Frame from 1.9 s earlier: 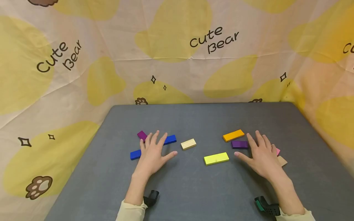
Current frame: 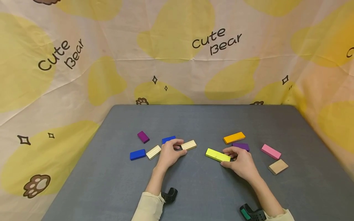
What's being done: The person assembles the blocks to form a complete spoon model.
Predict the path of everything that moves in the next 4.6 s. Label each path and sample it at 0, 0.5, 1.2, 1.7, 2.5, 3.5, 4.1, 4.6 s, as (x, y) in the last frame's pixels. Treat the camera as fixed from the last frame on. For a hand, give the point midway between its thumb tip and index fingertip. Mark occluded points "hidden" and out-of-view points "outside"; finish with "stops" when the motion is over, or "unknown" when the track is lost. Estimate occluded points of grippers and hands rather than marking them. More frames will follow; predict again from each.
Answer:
long yellow block: (218, 155) (218, 152) (215, 148) (211, 150) (208, 153) stops
right hand: (220, 158) (219, 156) (215, 150) (210, 149) (204, 152) (205, 154) stops

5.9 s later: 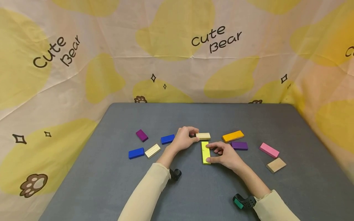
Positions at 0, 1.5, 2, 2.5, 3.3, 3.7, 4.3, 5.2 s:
left hand: (197, 135) (198, 138) (198, 139) (199, 144) (201, 148) stops
right hand: (203, 154) (203, 154) (203, 154) (203, 154) (203, 153) (203, 153) (203, 153) (275, 159)

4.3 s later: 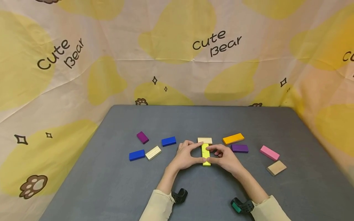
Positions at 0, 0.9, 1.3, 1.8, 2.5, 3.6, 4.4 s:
wide tan wooden block: (277, 168) (277, 168) (277, 168) (276, 167) (276, 167) (251, 172) (226, 175)
right hand: (204, 155) (275, 161) (277, 168) (276, 168) (275, 170) (250, 172) (226, 176)

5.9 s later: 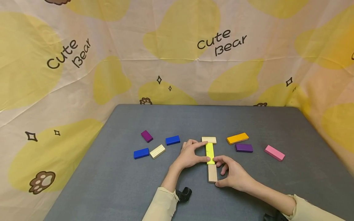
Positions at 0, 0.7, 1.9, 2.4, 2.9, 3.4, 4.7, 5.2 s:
right hand: (212, 173) (211, 174) (211, 174) (227, 158) (259, 146) (278, 149) (270, 155) (271, 154)

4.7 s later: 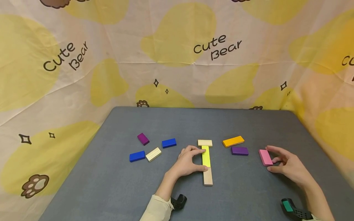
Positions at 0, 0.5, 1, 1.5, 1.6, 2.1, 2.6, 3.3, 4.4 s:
pink block: (265, 158) (267, 157) (267, 156) (255, 154) (243, 157) (221, 193) (215, 195) (210, 195) (210, 195)
right hand: (265, 157) (266, 157) (265, 155) (252, 154) (242, 158) (218, 190) (212, 195) (208, 192) (207, 193)

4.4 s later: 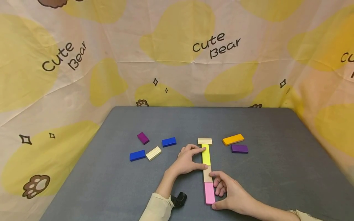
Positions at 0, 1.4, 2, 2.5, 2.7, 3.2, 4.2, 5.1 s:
right hand: (207, 191) (209, 184) (236, 137) (242, 128) (239, 130) (236, 134) (236, 138) (236, 138)

